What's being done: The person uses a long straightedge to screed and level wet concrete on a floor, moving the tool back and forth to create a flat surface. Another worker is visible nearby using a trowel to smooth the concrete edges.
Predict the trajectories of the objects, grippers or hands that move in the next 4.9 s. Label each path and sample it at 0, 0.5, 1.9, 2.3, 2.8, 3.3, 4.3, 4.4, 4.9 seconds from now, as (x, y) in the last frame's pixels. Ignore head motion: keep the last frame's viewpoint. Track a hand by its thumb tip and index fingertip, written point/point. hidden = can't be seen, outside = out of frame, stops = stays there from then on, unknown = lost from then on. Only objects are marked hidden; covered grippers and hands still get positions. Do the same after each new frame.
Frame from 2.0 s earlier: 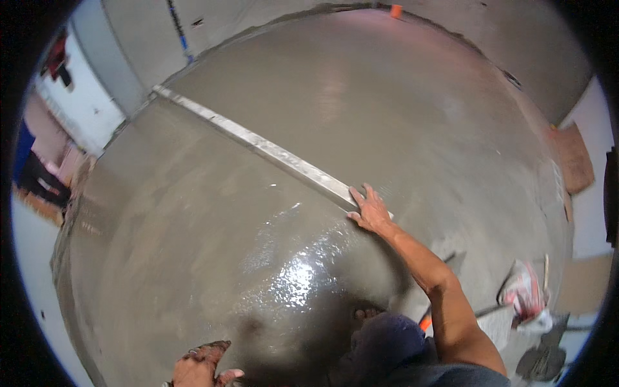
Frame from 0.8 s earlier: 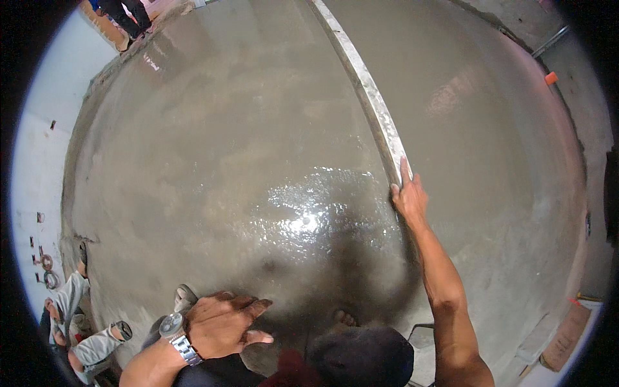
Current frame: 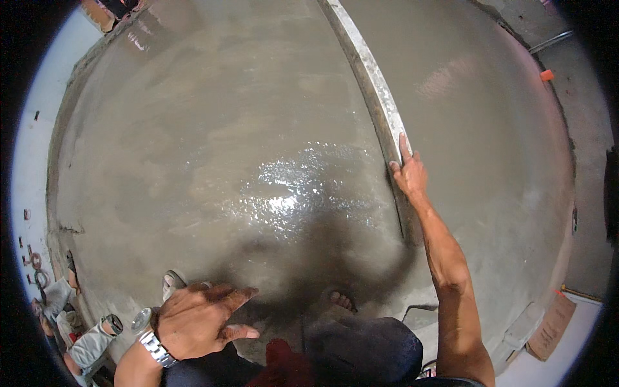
long aluminum straightedge: (373, 77) (377, 83) (398, 116) stops
orange-handled trowel: hidden hidden (421, 277) (400, 264) (385, 267) (394, 255) (349, 263) (374, 274) (325, 278)
left hand: (257, 334)/(247, 290) (248, 329)/(239, 285) (244, 332)/(234, 288) (239, 339)/(231, 294) (244, 338)/(235, 292) (239, 335)/(229, 291) (232, 334)/(223, 291) stops
right hand: (396, 163)/(405, 132) (399, 165)/(406, 135) (397, 287)/(407, 281) (369, 274)/(383, 268) (358, 271)/(371, 268) (363, 256)/(376, 253) (332, 256)/(331, 251) (362, 264)/(363, 259) (320, 271)/(317, 272)

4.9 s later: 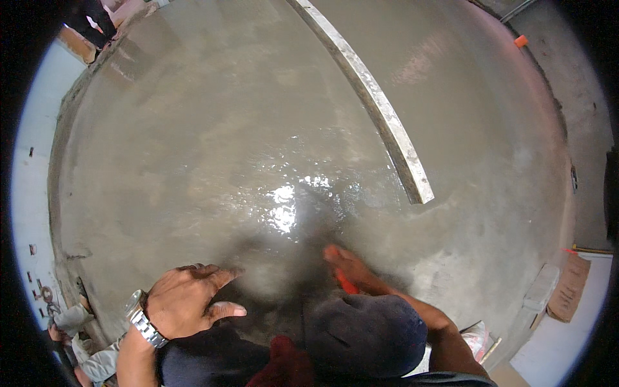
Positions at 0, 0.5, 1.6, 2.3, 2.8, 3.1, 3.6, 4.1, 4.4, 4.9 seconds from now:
long aluminum straightedge: (373, 94) (373, 94) (369, 80) (373, 81) (370, 79) (371, 77) (376, 88) (375, 79) (378, 80) (384, 90)
orange-handled trowel: (331, 246) (437, 242) (451, 284) stops
left hand: (246, 316)/(231, 274) (250, 316)/(236, 273) (247, 307)/(234, 264) (263, 309)/(249, 261) (277, 319)/(263, 270) (277, 313)/(264, 263) (313, 318)/(296, 269) (312, 304)/(295, 258) (320, 302)/(299, 258) (337, 306)/(317, 259)
right hand: (327, 255)/(325, 258) (429, 249)/(425, 253) (404, 172)/(414, 138) (404, 175)/(412, 141) (401, 171)/(409, 137) (400, 173)/(408, 141) (397, 172)/(403, 139) stops

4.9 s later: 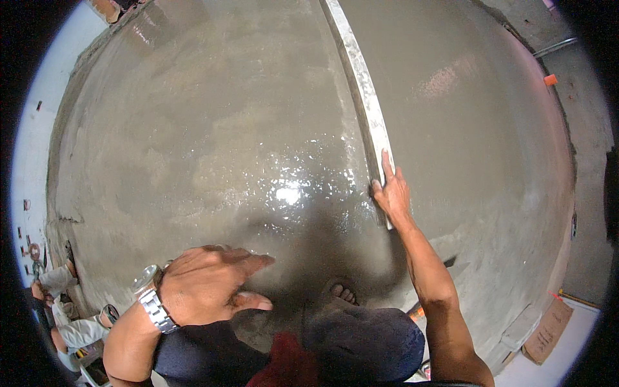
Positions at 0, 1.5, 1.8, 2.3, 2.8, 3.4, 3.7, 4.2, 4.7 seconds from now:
long aluminum straightedge: (368, 97) (350, 58) (346, 48) (347, 57) (348, 64) (343, 58) (348, 59) (344, 58) (343, 58)
left hand: (270, 309)/(263, 261) (374, 153)/(378, 143) (388, 136)/(378, 128) (387, 140)/(381, 136) (388, 161)/(384, 159) (383, 156)/(378, 153) (387, 160)/(381, 158) (383, 155)/(377, 152) (381, 153)/(376, 150)
right hand: (378, 183)/(388, 150) (363, 194)/(377, 156) (368, 195)/(381, 158) (370, 202)/(381, 164) (371, 226)/(380, 190) (366, 219)/(375, 182) (369, 227)/(377, 190) (365, 217)/(372, 182) (365, 215)/(371, 180)

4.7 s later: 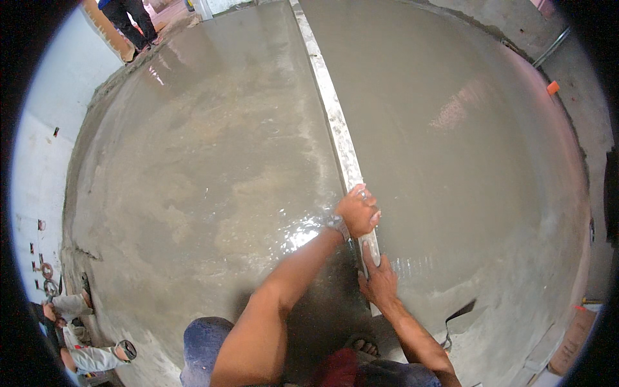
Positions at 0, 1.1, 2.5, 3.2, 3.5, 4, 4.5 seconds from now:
long aluminum straightedge: (338, 122) (336, 125) (336, 120) (336, 125) (330, 124) (332, 123) (345, 146)
left hand: (377, 218)/(373, 214) (376, 217)/(369, 216) (375, 215)/(368, 214) (374, 219)/(366, 219) (371, 217)/(366, 216) (369, 217)/(362, 213) (379, 202)/(373, 193)

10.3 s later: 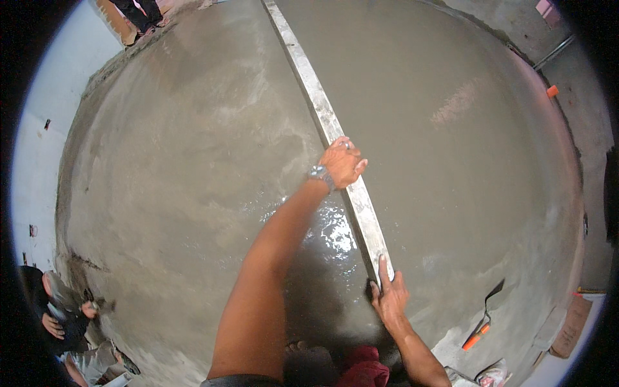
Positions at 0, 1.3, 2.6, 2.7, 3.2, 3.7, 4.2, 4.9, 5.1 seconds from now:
long aluminum straightedge: (328, 121) (359, 153) (353, 156) (355, 157) (353, 161) (347, 155) (342, 141) (343, 141) (332, 129)
left hand: (364, 162)/(356, 159) (292, 364)/(292, 354) (307, 365)/(306, 356) (311, 365)/(310, 357) (319, 365)/(319, 356) (320, 363)/(319, 351) (329, 363)/(329, 351) (348, 308)/(337, 285) (373, 230)/(345, 196)
right hand: (375, 286)/(384, 258) (401, 277)/(420, 245) (384, 283)/(406, 251) (382, 284)/(404, 252) (373, 286)/(396, 255) (367, 291)/(393, 259) (362, 294)/(387, 259) stops

